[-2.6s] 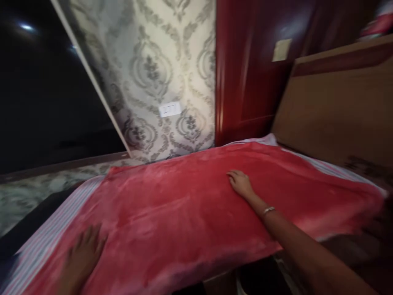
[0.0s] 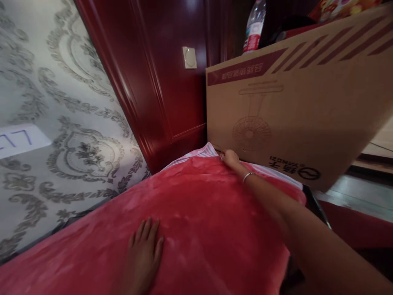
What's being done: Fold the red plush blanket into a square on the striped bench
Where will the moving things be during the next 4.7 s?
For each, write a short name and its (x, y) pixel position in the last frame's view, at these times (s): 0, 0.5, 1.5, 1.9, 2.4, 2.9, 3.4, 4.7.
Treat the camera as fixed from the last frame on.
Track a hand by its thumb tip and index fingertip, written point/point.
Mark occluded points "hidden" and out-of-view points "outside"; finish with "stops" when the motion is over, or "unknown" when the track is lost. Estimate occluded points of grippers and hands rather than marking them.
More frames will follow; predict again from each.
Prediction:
red plush blanket: (172, 234) (172, 229) (175, 224) (171, 223) (178, 225) (174, 227) (174, 230) outside
left hand: (159, 237)/(157, 222) (161, 241)/(160, 225) (159, 246)/(158, 225) (160, 247)/(158, 227) (160, 239)/(157, 223) (162, 238)/(158, 220) (162, 234)/(158, 218) (162, 233)/(157, 217)
right hand: (222, 155)/(221, 155) (213, 140)/(211, 139) (204, 155)/(204, 152) (200, 154)/(200, 149) (226, 158)/(227, 160) (234, 160)/(233, 159) (271, 175)/(273, 178) (234, 192)/(234, 179)

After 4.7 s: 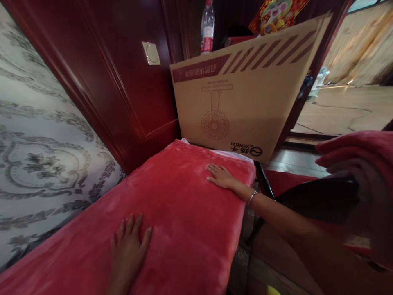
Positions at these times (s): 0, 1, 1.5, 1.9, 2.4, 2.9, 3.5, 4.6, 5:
left hand: (146, 229)/(139, 217) (146, 226)/(139, 215) (140, 262)/(136, 241) outside unknown
right hand: (207, 178)/(207, 168) (223, 183)/(223, 174) (226, 184)/(225, 175) (228, 186)/(227, 178) (228, 188)/(225, 178) (226, 186)/(225, 178) (190, 209)/(184, 203) (191, 201)/(188, 203) (194, 195)/(190, 199)

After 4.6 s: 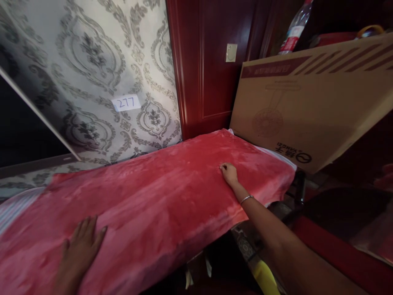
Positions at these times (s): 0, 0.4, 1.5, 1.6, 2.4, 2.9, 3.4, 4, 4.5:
left hand: (99, 228)/(93, 219) (103, 225)/(96, 216) (183, 231)/(177, 209) (191, 233)/(183, 209) (153, 233)/(150, 216) (51, 274)/(40, 264) (84, 237)/(80, 225) (34, 248)/(27, 242) (107, 207)/(104, 197)
right hand: (222, 167)/(219, 168) (226, 163)/(221, 166) (225, 186)/(223, 178) (225, 187)/(223, 178) (184, 212)/(178, 201) (189, 214)/(183, 202) (189, 214)/(183, 202) (191, 214)/(184, 203) (188, 215)/(182, 202)

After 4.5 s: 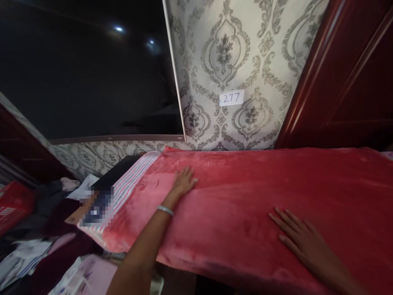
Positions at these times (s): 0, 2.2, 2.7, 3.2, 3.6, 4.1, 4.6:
right hand: (278, 236)/(269, 215) (277, 234)/(269, 214) (275, 230)/(267, 212) (280, 232)/(270, 213) (280, 235)/(270, 215) (278, 231)/(268, 213) (248, 201)/(245, 199)

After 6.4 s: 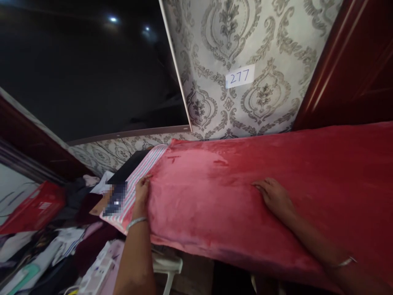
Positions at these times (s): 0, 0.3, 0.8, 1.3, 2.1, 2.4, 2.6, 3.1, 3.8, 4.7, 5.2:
red plush blanket: (267, 193) (267, 191) (274, 192) (275, 194) (267, 193) (268, 192) (268, 192) (269, 194) (268, 195) (274, 200) (293, 215)
left hand: (148, 180)/(151, 176) (146, 179)/(149, 174) (154, 179)/(157, 174) (152, 178)/(155, 174) (142, 177)/(143, 173) (142, 177)/(143, 174) (142, 177)/(143, 174) (144, 176)/(145, 175) (145, 176)/(145, 175) (143, 177)/(144, 176) (132, 175)/(134, 174)
right hand: (258, 184)/(250, 186) (261, 183)/(253, 185) (257, 186)/(250, 188) (252, 188)/(250, 189) (256, 184)/(252, 187) (255, 184)/(251, 188) (255, 186)/(250, 189) (254, 189)/(250, 191) (249, 194)/(249, 196) (251, 189)/(251, 194) (261, 187)/(258, 190)

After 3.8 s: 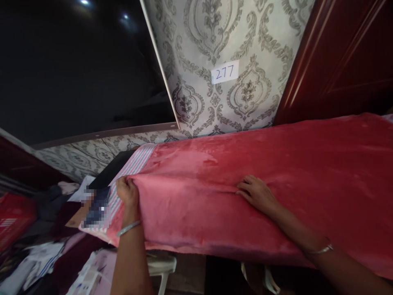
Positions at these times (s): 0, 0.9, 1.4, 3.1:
red plush blanket: (255, 190) (258, 192) (264, 197) (299, 184)
left hand: (130, 180)/(130, 179) (128, 181)/(128, 180) (114, 180)/(116, 178) outside
right hand: (237, 189)/(237, 191) (239, 184)/(239, 189) (248, 182)/(245, 185) (348, 42)/(330, 58)

